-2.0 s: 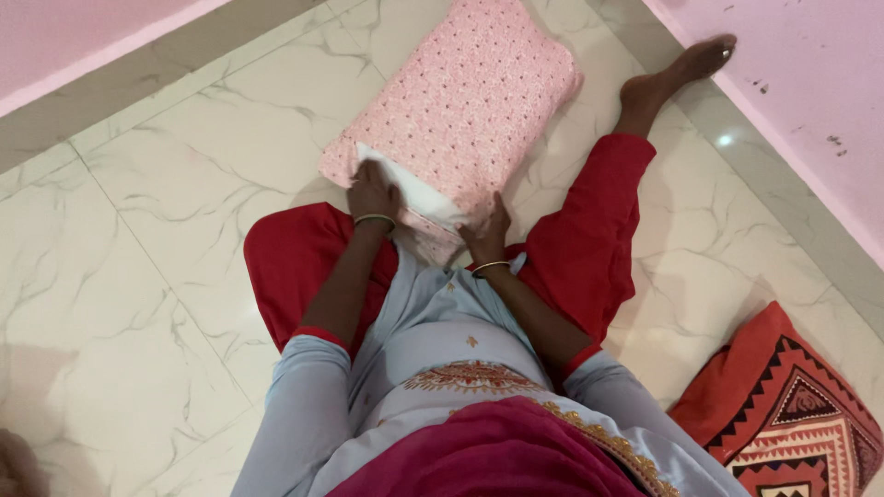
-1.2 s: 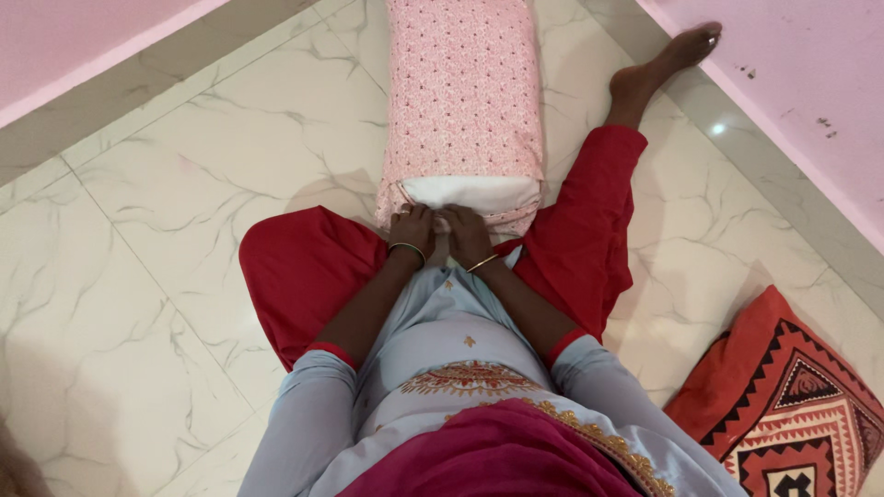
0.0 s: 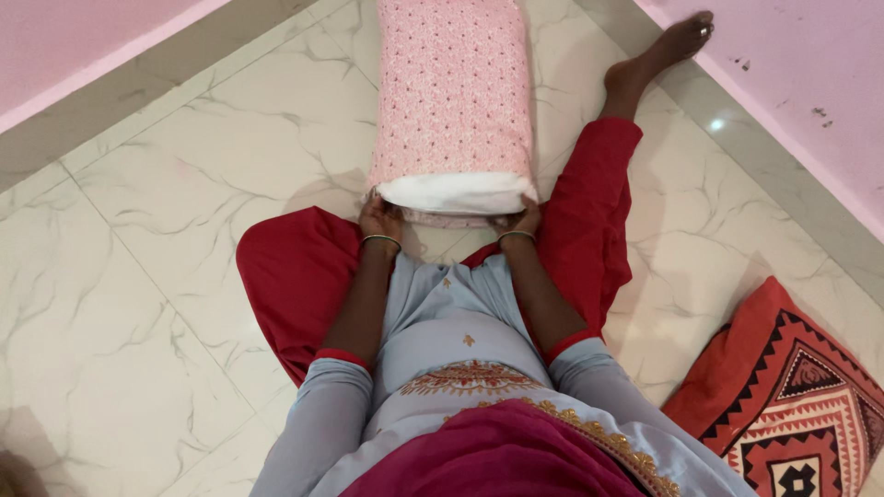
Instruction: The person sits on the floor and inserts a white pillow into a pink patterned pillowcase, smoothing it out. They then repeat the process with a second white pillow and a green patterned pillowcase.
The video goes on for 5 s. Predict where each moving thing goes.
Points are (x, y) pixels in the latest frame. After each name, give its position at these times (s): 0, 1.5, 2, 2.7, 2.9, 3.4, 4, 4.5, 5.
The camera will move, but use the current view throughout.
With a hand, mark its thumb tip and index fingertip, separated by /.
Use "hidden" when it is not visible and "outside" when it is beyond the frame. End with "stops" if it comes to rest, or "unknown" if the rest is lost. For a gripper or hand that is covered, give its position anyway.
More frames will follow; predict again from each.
white pillow: (456, 189) (476, 193) (441, 194) (482, 204) (487, 206) (487, 189) (485, 173) (474, 172) (445, 189)
pink patterned pillowcase: (453, 90) (464, 99) (462, 89) (447, 98) (444, 97) (450, 92) (442, 80) (431, 72) (421, 93)
left hand: (380, 197)/(380, 192) (430, 206)/(406, 182) (535, 185)/(540, 159) (520, 149)/(518, 116) (519, 143)/(516, 110) (455, 174)/(446, 147) (405, 194)/(411, 209) (396, 160)/(383, 152) (360, 131)/(355, 116)
right hand: (522, 196)/(514, 191) (522, 181)/(555, 183) (531, 179)/(545, 169) (501, 233)/(510, 205) (504, 243)/(513, 210) (492, 225)/(524, 194) (433, 221)/(424, 200) (445, 233)/(442, 225) (437, 279)/(429, 273)

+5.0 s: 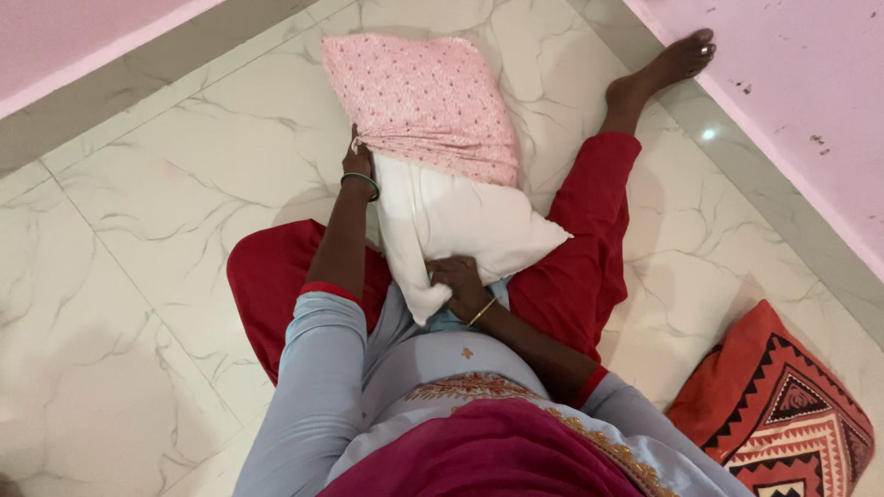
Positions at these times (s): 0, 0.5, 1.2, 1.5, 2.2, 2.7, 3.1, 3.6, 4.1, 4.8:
white pillow: (449, 200) (442, 207) (434, 216) (438, 209) (425, 189) (425, 191) (463, 206) (448, 199) (447, 203) (451, 191)
left hand: (363, 140)/(359, 125) (384, 187)/(378, 183) (393, 212)/(368, 178) (400, 203)/(372, 168) (508, 197)/(519, 179) (506, 164)/(503, 152) (485, 105)/(487, 101) (388, 203)/(374, 206) (377, 201)/(392, 204) (387, 141)/(374, 138)
right hand: (440, 290)/(432, 285) (448, 272)/(444, 254) (490, 240)/(496, 235) (496, 226)/(495, 231) (485, 229)/(491, 222) (483, 263)/(486, 235) (505, 276)/(508, 252) (482, 252)/(513, 201) (400, 309)/(392, 281) (420, 318)/(401, 300)

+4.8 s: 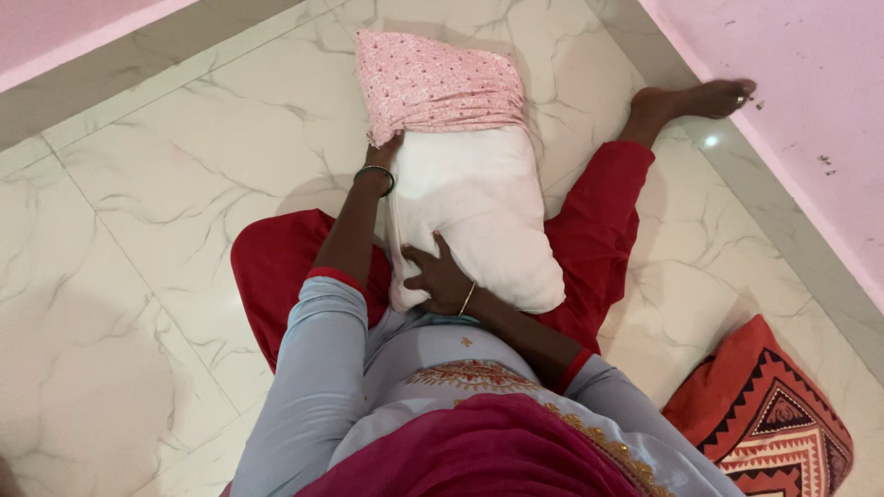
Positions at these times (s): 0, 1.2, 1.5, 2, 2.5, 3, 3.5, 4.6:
white pillow: (463, 182) (470, 188) (470, 187) (471, 194) (470, 196) (463, 196) (484, 184) (470, 206)
pink patterned pillowcase: (439, 86) (443, 88) (443, 86) (446, 90) (449, 92) (442, 95) (483, 68) (452, 117)
left hand: (401, 130)/(387, 128) (439, 219)/(394, 179) (437, 220)/(393, 181) (438, 221)/(397, 182) (435, 222)/(394, 184) (426, 223)/(389, 186) (439, 199)/(425, 183) (396, 150)/(369, 124)
right hand: (428, 305)/(410, 287) (455, 270)/(445, 247) (549, 197)/(547, 194) (545, 198)/(532, 206) (540, 202)/(530, 207) (531, 204)/(524, 209) (524, 189)/(545, 136) (416, 261)/(399, 228)

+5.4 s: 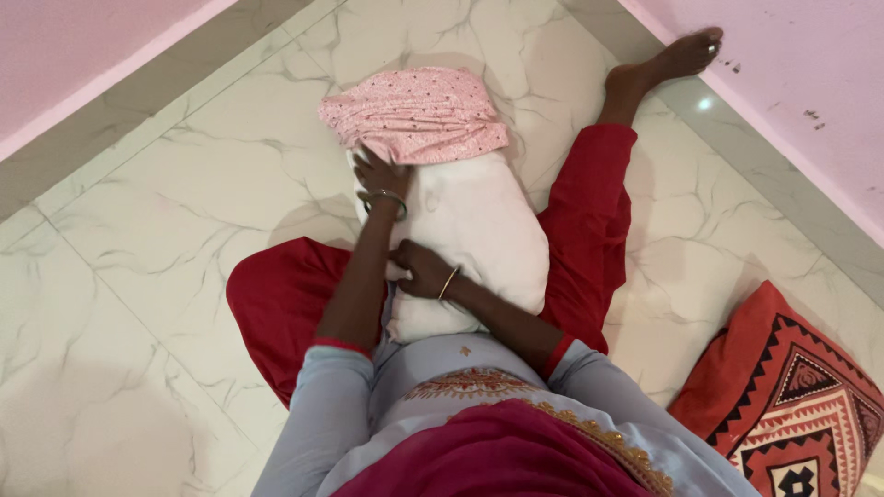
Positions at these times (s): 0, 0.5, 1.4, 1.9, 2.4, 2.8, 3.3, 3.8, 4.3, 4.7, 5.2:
white pillow: (449, 214) (449, 216) (463, 220) (469, 204) (472, 205) (460, 154) (402, 181) (403, 177) (399, 181) (399, 173) (387, 162)
pink patterned pillowcase: (417, 115) (414, 117) (375, 133) (441, 93) (444, 89) (379, 96) (297, 106) (308, 103) (316, 88) (367, 55) (483, 73)
left hand: (415, 163)/(354, 142) (430, 204)/(375, 173) (467, 116)/(461, 94) (406, 127)/(367, 76) (396, 177)/(402, 186) (433, 154)/(419, 102) (460, 229)/(435, 189) (303, 169)/(264, 196) (278, 128)/(262, 122) (364, 82)/(342, 63) (460, 46)/(456, 27)
right hand: (402, 285)/(384, 256) (507, 199)/(504, 190) (479, 249)/(478, 212) (528, 211)/(546, 187) (448, 302)/(435, 254) (494, 219)/(506, 194) (515, 217)/(545, 198) (415, 270)/(390, 220) (438, 274)/(395, 251) (433, 281)/(394, 254) (426, 264)/(401, 236)

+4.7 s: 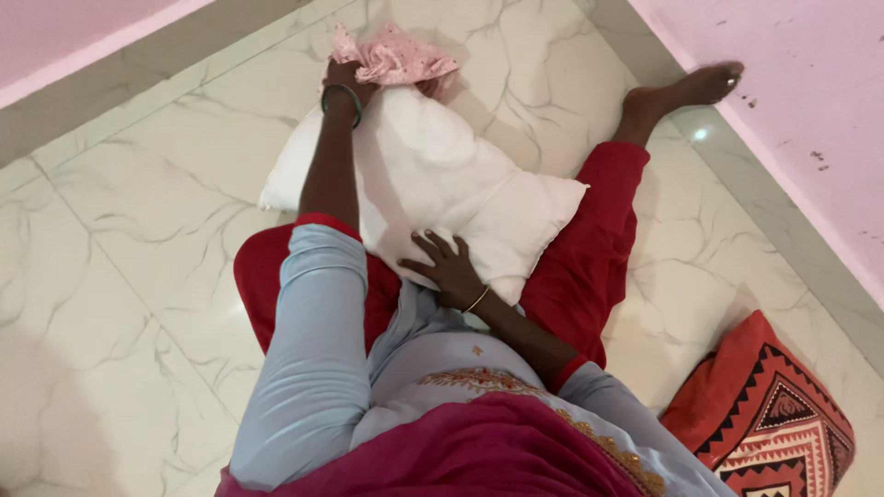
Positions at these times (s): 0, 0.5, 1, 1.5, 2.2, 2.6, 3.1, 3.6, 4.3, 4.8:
white pillow: (421, 182) (408, 169) (400, 186) (400, 188) (387, 178) stops
pink patterned pillowcase: (394, 59) (509, 91) (431, 147) (429, 148) (454, 183) (508, 187) (709, 267) (412, 155) (420, 164) (427, 168)
left hand: (388, 85)/(368, 64) (490, 63)/(488, 44) (413, 254)/(402, 226) (418, 183)/(405, 173) (459, 302)/(458, 289) (462, 279)/(466, 267) (504, 334)/(510, 307) (232, 175)/(241, 178) (261, 179)/(253, 172) (246, 175)/(230, 174)
right hand: (437, 292)/(401, 261) (431, 274)/(410, 244) (452, 266)/(432, 237) (444, 276)/(425, 241) (521, 203)/(538, 180) (631, 145)/(616, 138) (686, 55)/(695, 37) (455, 54)/(468, 17) (502, 262)/(514, 241) (544, 303)/(541, 305)

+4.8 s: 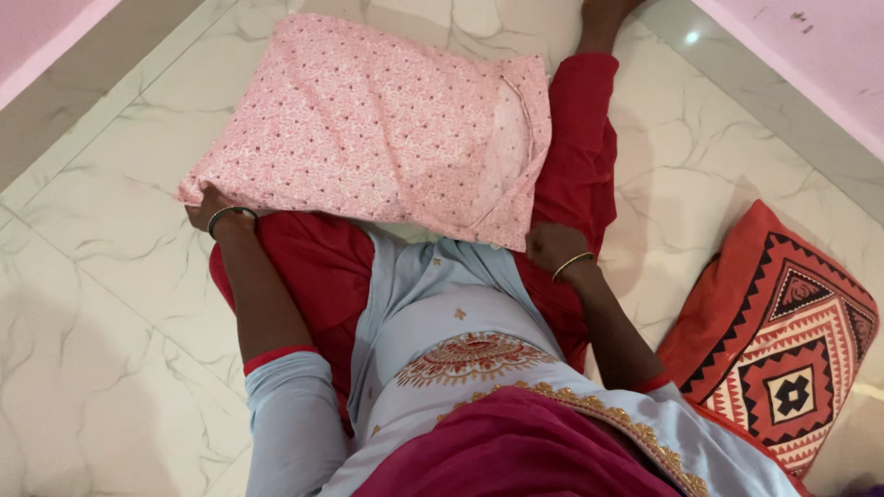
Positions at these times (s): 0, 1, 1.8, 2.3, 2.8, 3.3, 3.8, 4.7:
white pillow: (329, 149) (329, 149) (329, 149) (329, 149) (329, 149) (392, 107) (388, 96) (382, 93)
pink patterned pillowcase: (387, 131) (396, 135) (413, 126) (408, 122) (369, 120) (382, 111) (373, 111) (369, 106)
left hand: (206, 181)/(191, 183) (539, 237)/(539, 228) (567, 236)/(579, 218) (483, 196)/(479, 169) (300, 177)/(259, 164) (328, 162)/(293, 165) (356, 107)/(336, 76) (354, 114)/(330, 83)
right hand: (535, 244)/(533, 247) (548, 81)/(542, 56) (606, 86)/(599, 64) (575, 4)/outside unknown

